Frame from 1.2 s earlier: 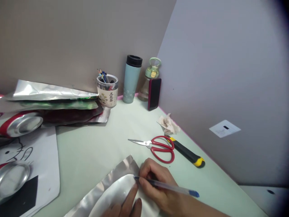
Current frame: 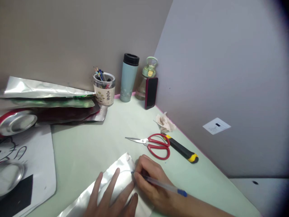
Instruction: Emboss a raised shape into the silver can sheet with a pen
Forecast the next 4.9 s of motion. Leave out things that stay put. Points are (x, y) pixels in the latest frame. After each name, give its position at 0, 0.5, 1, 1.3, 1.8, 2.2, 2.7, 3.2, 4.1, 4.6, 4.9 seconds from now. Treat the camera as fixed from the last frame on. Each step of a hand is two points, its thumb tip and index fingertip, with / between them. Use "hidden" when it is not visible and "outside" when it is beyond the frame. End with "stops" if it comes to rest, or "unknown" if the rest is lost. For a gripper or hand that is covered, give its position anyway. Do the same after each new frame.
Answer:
clear ballpoint pen with blue ends: (159, 183) (160, 187) (160, 181) (160, 181) (159, 185) (160, 181) (159, 183) (160, 186) (161, 190) (160, 183) (160, 184)
left hand: (132, 208)/(136, 196) (131, 208)/(136, 194) (131, 209)/(135, 196) (131, 210)/(135, 197) (131, 209)/(135, 194) (132, 216)/(136, 196) (132, 213)/(135, 196) (131, 213)/(136, 195) outside/(136, 195) (132, 214)/(135, 198) outside/(136, 197)

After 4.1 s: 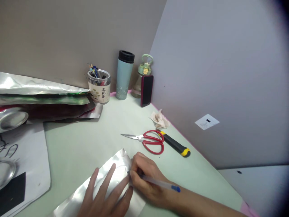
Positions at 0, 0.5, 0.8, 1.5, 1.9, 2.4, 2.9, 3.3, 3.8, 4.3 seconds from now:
left hand: (128, 216)/(131, 188) (127, 206)/(131, 191) (129, 208)/(131, 190) (128, 207)/(132, 189) (128, 205)/(132, 187) (127, 205)/(131, 190) (128, 205)/(132, 188) (127, 205)/(132, 188) (127, 204)/(131, 188) (128, 210)/(132, 189)
right hand: (133, 172)/(139, 178) (132, 167)/(137, 172) (132, 167)/(136, 172) (132, 169)/(138, 176) (132, 172)/(139, 178) (132, 169)/(137, 174) (131, 172)/(137, 178) stops

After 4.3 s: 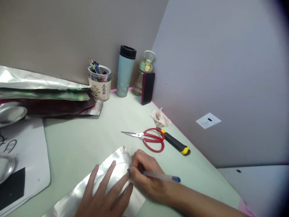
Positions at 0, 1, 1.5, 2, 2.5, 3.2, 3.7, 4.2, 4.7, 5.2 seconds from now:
clear ballpoint pen with blue ends: (154, 175) (155, 177) (154, 175) (154, 177) (156, 154) (147, 174) outside (156, 203) (156, 190) (156, 193)
silver can sheet: (105, 188) (105, 188) (105, 189) (104, 189) (100, 193) (99, 206) outside (87, 215) (92, 206) (90, 201)
left hand: (127, 206)/(131, 185) (130, 211)/(131, 186) (131, 214)/(132, 186) (130, 215)/(132, 185) (131, 213)/(132, 187) outside/(129, 200) outside outside outside outside
right hand: (133, 168)/(139, 174) (133, 169)/(139, 174) (132, 169)/(138, 174) (132, 170)/(138, 175) (135, 154)/(137, 155) (140, 171)/(139, 169) outside outside (133, 206)/(141, 202) (132, 204)/(140, 206)

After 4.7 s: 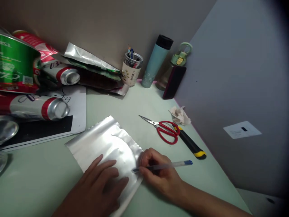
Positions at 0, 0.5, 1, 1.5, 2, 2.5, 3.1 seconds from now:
clear ballpoint pen with blue ends: (163, 166) (162, 169) (162, 173) (162, 170) (162, 172) (162, 167) (162, 171)
left hand: (122, 190)/(127, 180) (126, 198)/(128, 183) (125, 198)/(129, 183) (125, 197)/(129, 182) (125, 196)/(129, 182) (125, 198)/(130, 183) (125, 196)/(130, 182)

